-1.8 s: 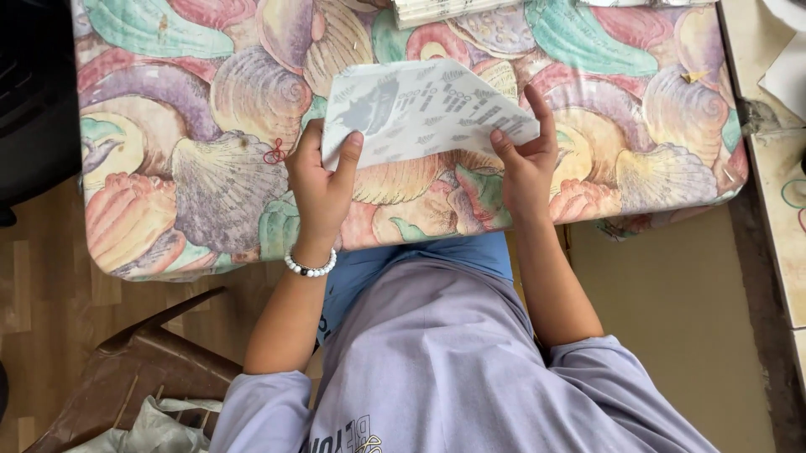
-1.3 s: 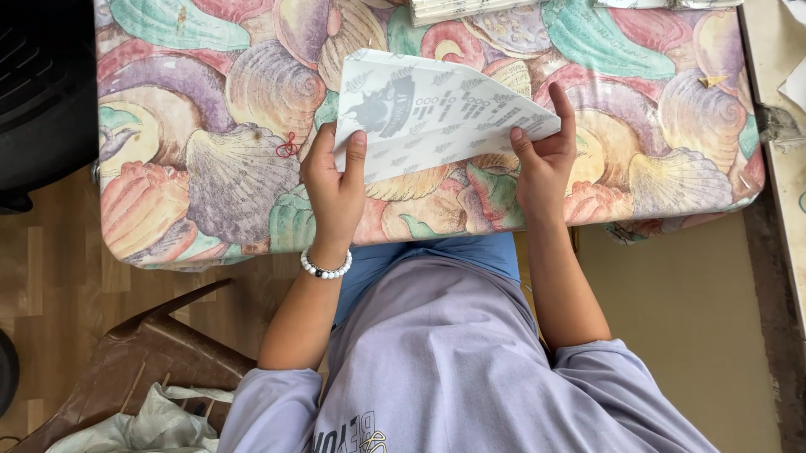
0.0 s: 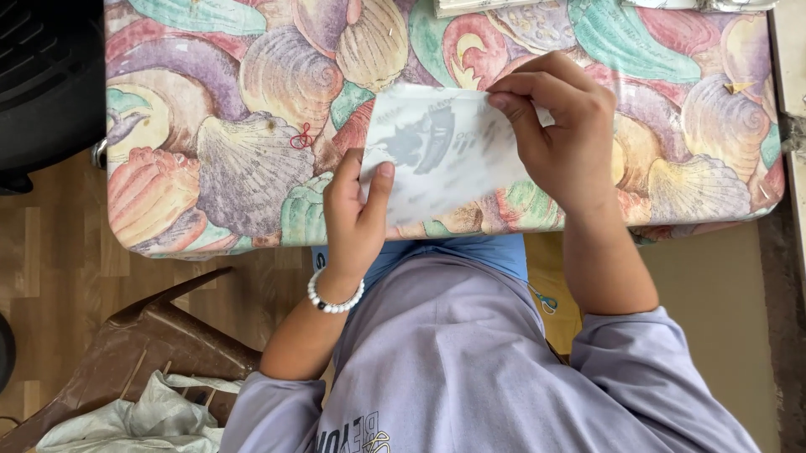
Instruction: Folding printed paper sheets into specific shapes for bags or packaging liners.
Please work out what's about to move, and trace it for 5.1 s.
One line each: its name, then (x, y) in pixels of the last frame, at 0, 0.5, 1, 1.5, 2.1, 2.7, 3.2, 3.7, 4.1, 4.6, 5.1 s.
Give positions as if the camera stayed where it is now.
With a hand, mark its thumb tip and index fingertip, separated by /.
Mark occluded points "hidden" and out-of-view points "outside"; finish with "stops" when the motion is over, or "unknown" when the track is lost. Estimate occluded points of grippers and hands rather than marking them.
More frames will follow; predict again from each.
bunch of white leaf-printed paper sheets: (447, 151) (457, 116) (448, 119) (464, 138) (457, 125) (456, 126) (461, 151) (462, 161) (465, 163) (466, 162) (478, 109)
left hand: (387, 165)/(379, 165) (383, 137)/(383, 121) (372, 136)/(371, 112) (395, 142)/(384, 138) (391, 143)/(379, 127) (389, 142)/(369, 113) (394, 165)/(371, 131) (392, 102)/(398, 99) (389, 107)/(387, 110) (382, 96)/(385, 115) (396, 116)/(395, 104)
right hand: (495, 85)/(492, 92) (545, 129)/(618, 39) (517, 117)/(543, 70) (524, 134)/(551, 107) (527, 135)/(548, 122) (533, 104)/(557, 71) (494, 88)/(496, 87) (455, 99)/(453, 95) (460, 98)/(456, 103) (465, 96)/(459, 102) (533, 91)/(577, 43)

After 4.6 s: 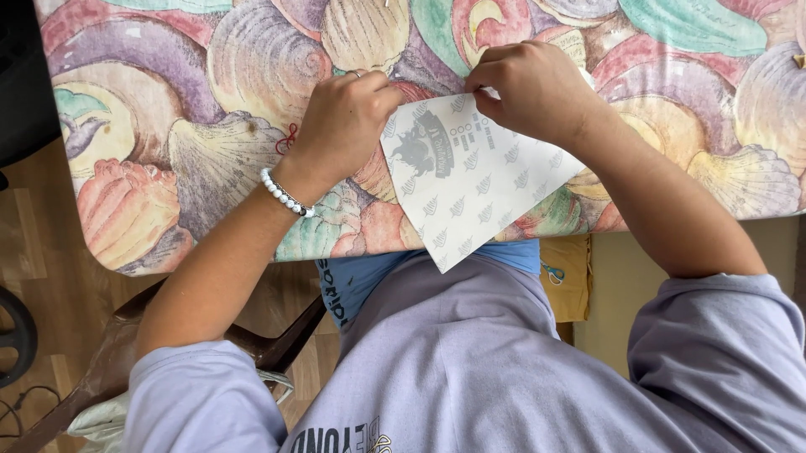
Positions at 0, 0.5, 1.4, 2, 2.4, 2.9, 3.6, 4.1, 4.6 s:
bunch of white leaf-printed paper sheets: (479, 166) (499, 136) (468, 137) (494, 182) (476, 160) stops
left hand: (379, 92)/(384, 115) (397, 148)/(395, 129) (400, 141)/(395, 130) (395, 144)/(377, 96) (386, 104)/(389, 96) (380, 106)/(382, 105) (383, 112)/(389, 111) (379, 107)/(372, 137) (347, 136)/(346, 134)
right hand: (478, 87)/(471, 93) (570, 118)/(635, 63) (536, 110)/(542, 94) (476, 91)/(476, 99) (450, 83)/(446, 90) (446, 86)/(446, 94) (459, 100)/(473, 116) (447, 106)/(417, 99) (442, 114)/(422, 106)

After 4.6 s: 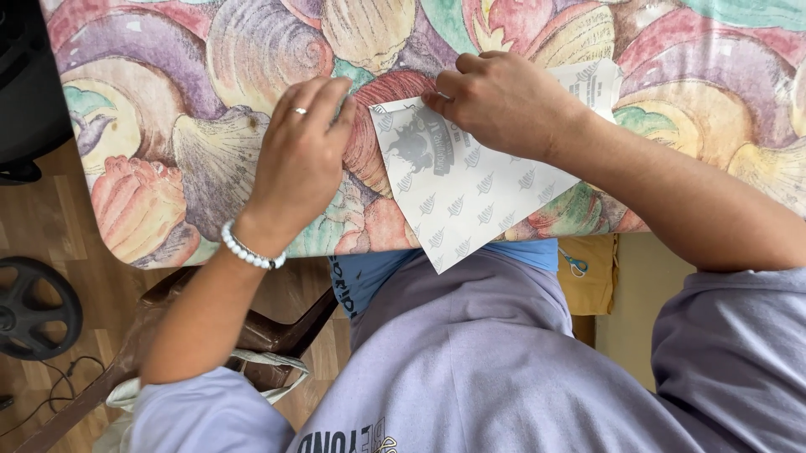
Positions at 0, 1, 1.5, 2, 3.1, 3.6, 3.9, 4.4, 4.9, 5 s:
left hand: (348, 128)/(348, 126) (434, 150)/(437, 91) (443, 145)/(454, 90) (452, 126)/(479, 74) (462, 132)/(494, 83) (478, 123)/(511, 77) (488, 124)/(513, 78) (489, 127)/(525, 77) stops
right hand: (451, 102)/(430, 94) (490, 89)/(505, 100) (494, 94)/(501, 94) (592, 55)/(564, 69) (575, 86)/(524, 65) (573, 72)/(583, 78) (583, 72)/(594, 88) (568, 89)/(561, 64) (644, 63)/(574, 47) (646, 73)/(594, 51)

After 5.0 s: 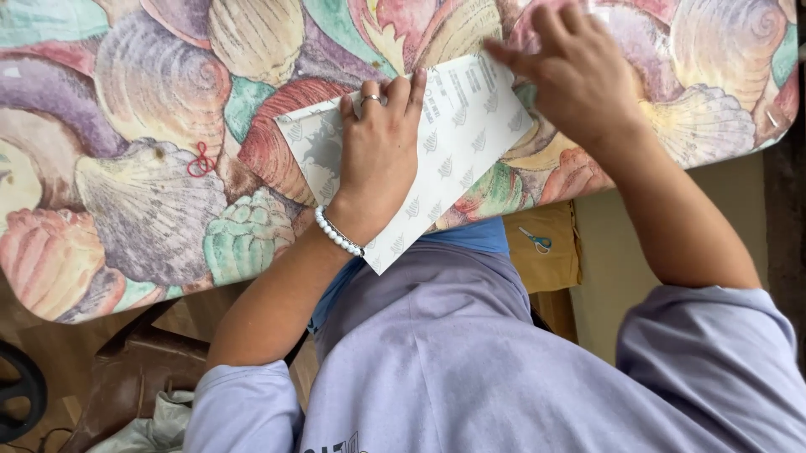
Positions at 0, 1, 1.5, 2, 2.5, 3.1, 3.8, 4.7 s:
bunch of white leaf-printed paper sheets: (412, 145) (454, 91) (460, 122) (440, 103) (445, 104) (455, 111) (467, 124) (462, 120)
left hand: (398, 125)/(420, 75) (397, 105)/(389, 86) (334, 111)/(334, 84) (317, 112)/(321, 93) (318, 112)/(324, 95) (337, 143)/(346, 139) (361, 192)/(368, 166) (362, 193)/(363, 190)
right hand: (533, 55)/(482, 41) (498, 152)/(557, 51) (485, 58)/(420, 43) (391, 195)/(385, 163) (395, 187)/(384, 173) (389, 175)/(389, 172) (400, 193)/(400, 185) (405, 177)/(408, 175)

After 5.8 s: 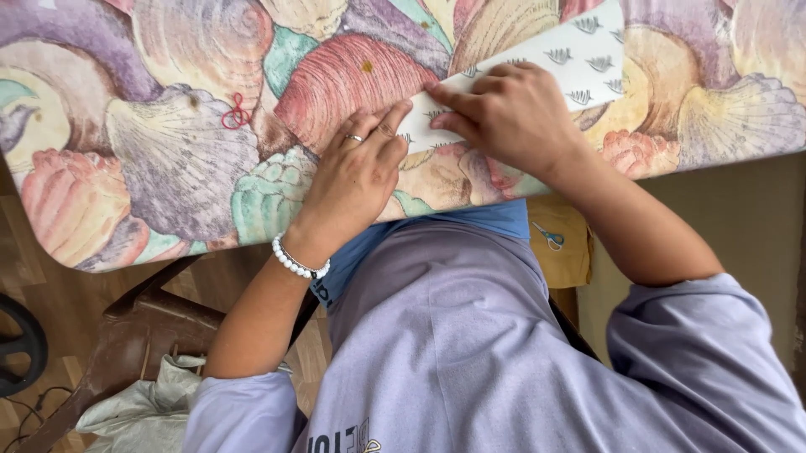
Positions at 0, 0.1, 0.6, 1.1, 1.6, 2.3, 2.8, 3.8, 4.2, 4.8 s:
bunch of white leaf-printed paper sheets: (516, 86) (511, 83) (515, 84) (504, 86) (505, 84) (505, 82) (503, 80) (514, 78) (513, 70) (506, 80)
left hand: (388, 159)/(392, 158) (389, 161)/(394, 158) (398, 154)/(397, 159) (408, 156)/(427, 147) (412, 152)/(428, 147) (423, 151)/(428, 150) (448, 140)/(453, 120) (450, 139)/(453, 125) (456, 128)/(460, 120) (450, 143)/(464, 116)
right hand: (434, 123)/(432, 86) (468, 97)/(467, 76) (530, 113)/(519, 108) (593, 104)/(560, 110) (566, 119)/(562, 104) (568, 106)/(563, 107) (541, 110)/(538, 60) (595, 25)/outside (591, 94)/(563, 105) (491, 96)/(477, 48)

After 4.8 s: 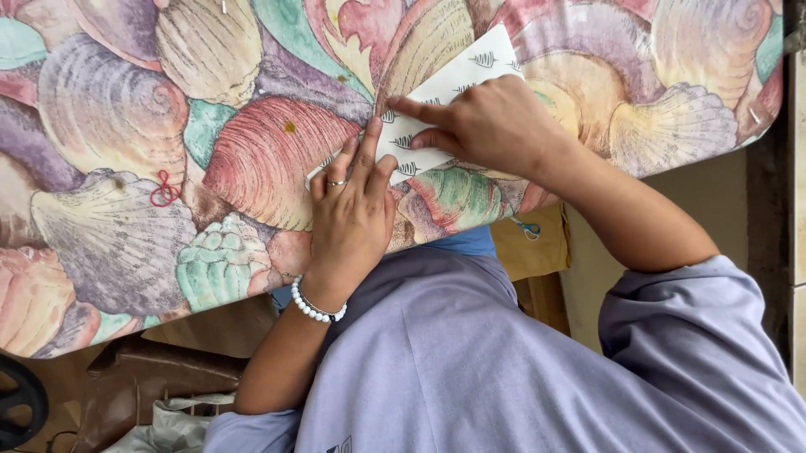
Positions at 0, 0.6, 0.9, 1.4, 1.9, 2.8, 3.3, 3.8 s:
bunch of white leaf-printed paper sheets: (431, 122) (432, 128) (463, 159) outside outside outside stops
left hand: (386, 190)/(394, 165) (378, 186)/(396, 159) (386, 189)/(413, 156) (307, 138)/(289, 122) (312, 142)/(299, 123) outside outside outside
right hand: (416, 143)/(397, 94) (464, 108)/(456, 66) (492, 124)/(495, 116) outside outside outside outside outside

